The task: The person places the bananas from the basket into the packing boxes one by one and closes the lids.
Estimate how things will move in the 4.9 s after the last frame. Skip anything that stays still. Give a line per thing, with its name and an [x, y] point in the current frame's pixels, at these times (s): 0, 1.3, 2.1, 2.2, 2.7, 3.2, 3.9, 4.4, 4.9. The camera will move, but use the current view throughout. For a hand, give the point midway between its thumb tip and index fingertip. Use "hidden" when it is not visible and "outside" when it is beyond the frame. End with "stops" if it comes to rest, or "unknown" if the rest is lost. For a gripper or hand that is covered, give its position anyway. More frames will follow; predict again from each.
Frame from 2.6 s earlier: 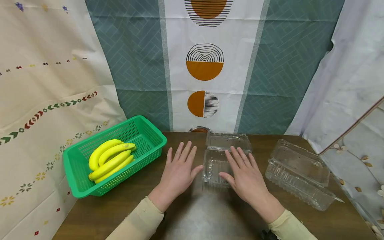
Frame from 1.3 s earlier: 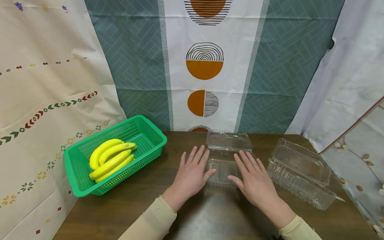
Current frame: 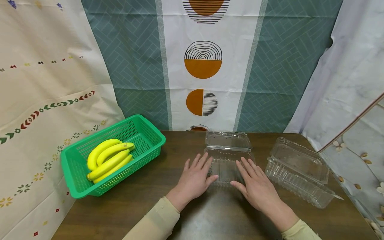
clear plastic clamshell box: [227, 157] [224, 157] [218, 157] [218, 157] [214, 156] [209, 156] [206, 156] stops
right hand: [233, 173] [233, 173] [228, 170] [227, 170] [223, 169] [219, 169] stops

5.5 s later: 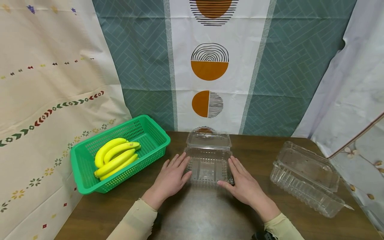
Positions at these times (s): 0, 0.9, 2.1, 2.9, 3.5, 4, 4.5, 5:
left hand: [188, 166] [187, 163] [165, 150] [150, 148] [140, 148] [132, 147] [126, 148] [123, 150]

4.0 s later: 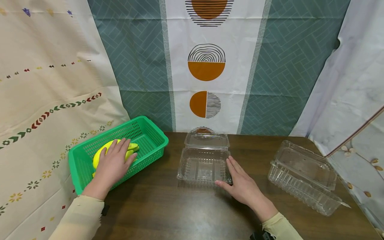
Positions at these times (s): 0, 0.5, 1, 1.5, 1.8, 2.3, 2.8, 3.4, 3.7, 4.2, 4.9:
bunch of three yellow bananas: [126, 156] [126, 156] [126, 156] [126, 156] [126, 156] [126, 156] [126, 156] [126, 156] [126, 156] [118, 164] [118, 163]
left hand: [130, 148] [124, 150] [121, 152] [119, 154] [119, 156] [121, 158] [121, 161] [120, 164] [121, 160] [116, 167] [115, 165]

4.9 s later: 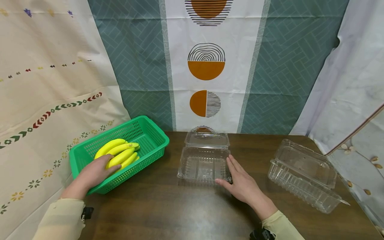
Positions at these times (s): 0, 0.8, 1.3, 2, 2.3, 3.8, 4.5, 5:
bunch of three yellow bananas: [118, 161] [117, 156] [118, 150] [120, 146] [124, 143] [156, 139] [167, 142] [176, 144]
left hand: [115, 164] [113, 156] [115, 151] [119, 146] [122, 143] [153, 140] [165, 143] [174, 146]

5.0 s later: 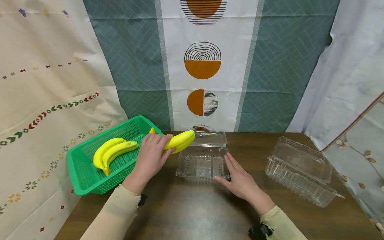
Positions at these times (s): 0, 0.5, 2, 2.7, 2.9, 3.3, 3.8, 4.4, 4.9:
bunch of three yellow bananas: [174, 143] [183, 144] [198, 156] [203, 162] [203, 163] [204, 166] stops
left hand: [172, 144] [180, 146] [196, 157] [200, 163] stops

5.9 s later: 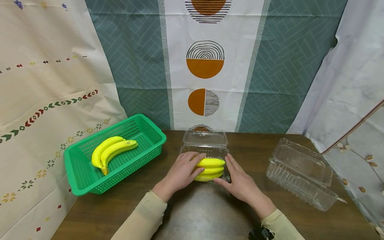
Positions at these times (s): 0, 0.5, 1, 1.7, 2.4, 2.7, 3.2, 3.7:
left hand: [203, 163] [203, 162] [202, 162] [200, 160] [195, 153] [191, 148] [188, 144] [188, 141]
right hand: [219, 168] [219, 168] [219, 168] [221, 163] [222, 156] [223, 152] [223, 148] [223, 147]

